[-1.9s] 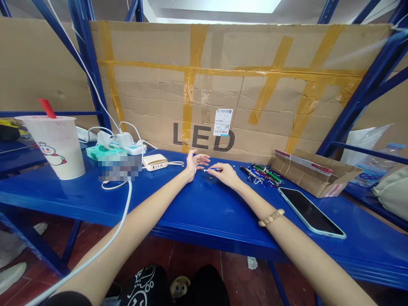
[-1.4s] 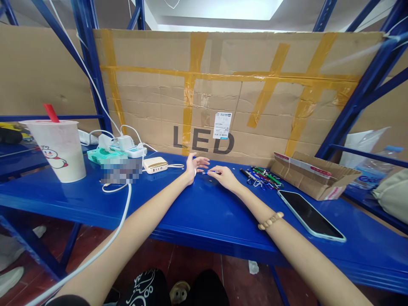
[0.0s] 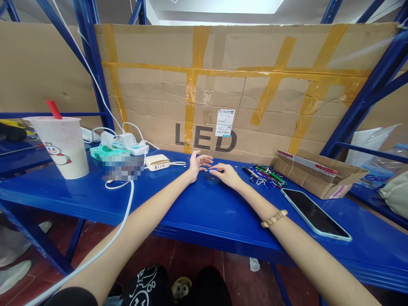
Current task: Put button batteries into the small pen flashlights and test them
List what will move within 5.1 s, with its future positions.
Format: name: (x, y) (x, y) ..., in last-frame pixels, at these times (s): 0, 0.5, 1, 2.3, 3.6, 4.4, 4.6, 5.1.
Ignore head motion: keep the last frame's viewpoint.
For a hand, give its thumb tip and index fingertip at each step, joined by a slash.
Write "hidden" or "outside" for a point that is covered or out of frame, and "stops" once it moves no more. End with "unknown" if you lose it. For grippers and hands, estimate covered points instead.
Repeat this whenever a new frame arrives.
blue pen flashlight: (215, 169) (215, 169) (237, 171) (209, 167) (208, 161) stops
left hand: (199, 150)/(213, 159) (200, 150)/(213, 159) (184, 146)/(196, 149) (172, 138)/(183, 139) (203, 152)/(206, 156) (213, 154)/(211, 162) (213, 154)/(211, 162) (210, 152)/(209, 161)
right hand: (209, 171)/(208, 170) (209, 171)/(207, 170) (236, 171)/(235, 171) (211, 167)/(213, 165) (214, 161)/(210, 163) (210, 159)/(206, 167) (211, 158)/(206, 168) (210, 159)/(206, 171)

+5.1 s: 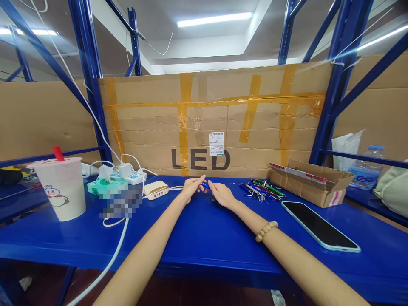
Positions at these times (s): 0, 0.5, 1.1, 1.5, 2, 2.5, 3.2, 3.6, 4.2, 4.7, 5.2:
left hand: (207, 174)/(207, 183) (207, 174)/(208, 182) (195, 170)/(203, 178) (190, 167)/(206, 169) (188, 169)/(205, 175) stops
right hand: (208, 180)/(205, 193) (206, 181)/(205, 193) (206, 182)/(208, 192) (204, 186)/(208, 194) (203, 186)/(207, 195) (201, 188)/(207, 195) (202, 188)/(205, 195) (203, 188)/(209, 196) (201, 189)/(212, 199) (202, 189)/(207, 197) (201, 191)/(207, 198)

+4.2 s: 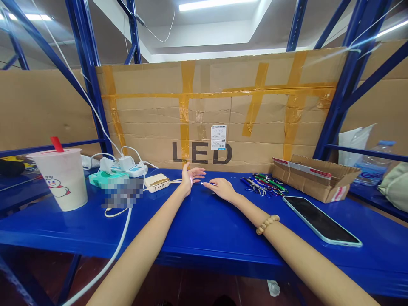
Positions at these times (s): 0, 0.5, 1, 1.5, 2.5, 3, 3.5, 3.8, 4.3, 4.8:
blue pen flashlight: (210, 184) (209, 184) (210, 185) (210, 185) (209, 184) (210, 184) (210, 185) (210, 185) (209, 185) (230, 182)
left hand: (189, 161)/(206, 169) (190, 162)/(206, 171) (190, 162)/(206, 171) (192, 163)/(208, 173) (192, 163)/(208, 172) (192, 163)/(208, 173) (192, 162)/(208, 172) (192, 163)/(207, 172) (192, 163)/(207, 172) (180, 162)/(193, 168)
right hand: (202, 182)/(213, 192) (203, 183)/(207, 190) (202, 184)/(208, 191) (201, 186)/(210, 193) (203, 184)/(208, 191) (202, 185)/(207, 189) (203, 186)/(205, 189) (204, 184)/(206, 189) (203, 185)/(206, 189) (229, 181)/(230, 181)

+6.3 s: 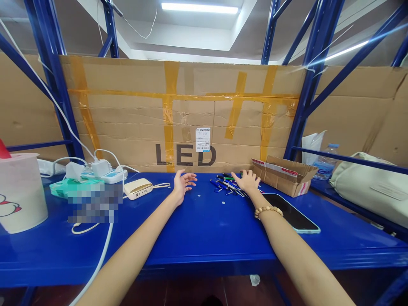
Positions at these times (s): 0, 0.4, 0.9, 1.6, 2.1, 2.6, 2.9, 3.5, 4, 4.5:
bunch of colorful pen flashlights: (232, 184) (231, 185) (228, 185) (208, 196) (205, 193) (198, 189) (196, 187) (186, 184) (182, 185) (180, 184)
left hand: (185, 169)/(196, 176) (186, 170)/(198, 177) (189, 171)/(200, 179) (209, 194)/(207, 180) (211, 207)/(211, 185) (208, 195)/(204, 184) (200, 188)/(195, 181) (181, 181)/(176, 177) (200, 187)/(199, 178) (207, 195)/(210, 190)
right hand: (231, 173)/(240, 173) (238, 174)/(248, 174) (222, 180)/(227, 177) (198, 187)/(195, 184) (216, 178)/(218, 182) (212, 180)/(210, 182) (214, 179)/(213, 180) (206, 187)/(210, 185) (203, 180)/(198, 178) (205, 179)/(205, 178)

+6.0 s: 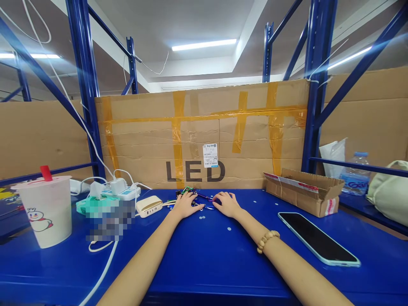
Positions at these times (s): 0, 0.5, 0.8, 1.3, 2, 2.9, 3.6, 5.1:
bunch of colorful pen flashlights: (190, 198) (185, 198) (181, 197) (178, 199) stops
purple pen flashlight: (212, 200) (216, 200) (219, 194) (212, 191) (205, 192) (202, 197) stops
left hand: (205, 205)/(199, 195) (211, 207)/(211, 207) (197, 199)/(198, 200) (210, 195)/(210, 200) (204, 188)/(204, 197) (202, 188)/(201, 200) (203, 191)/(200, 204) (202, 190)/(197, 204)
right hand: (213, 201)/(213, 202) (216, 197)/(217, 202) (224, 185)/(221, 189) (216, 183)/(213, 187) (210, 191)/(207, 188) (205, 199)/(201, 195) (203, 202)/(201, 201) (199, 204)/(201, 207)

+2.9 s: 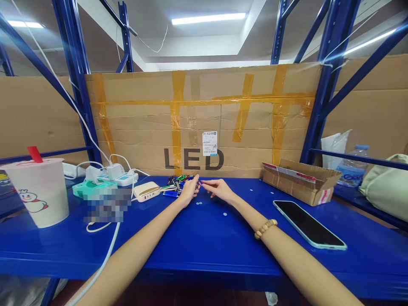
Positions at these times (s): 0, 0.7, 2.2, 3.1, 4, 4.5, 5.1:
right hand: (202, 186)/(199, 182) (201, 189)/(198, 188) (196, 190)/(199, 193) (198, 186)/(194, 184) (200, 183)/(195, 185) (201, 183)/(196, 187) (204, 180)/(198, 182)

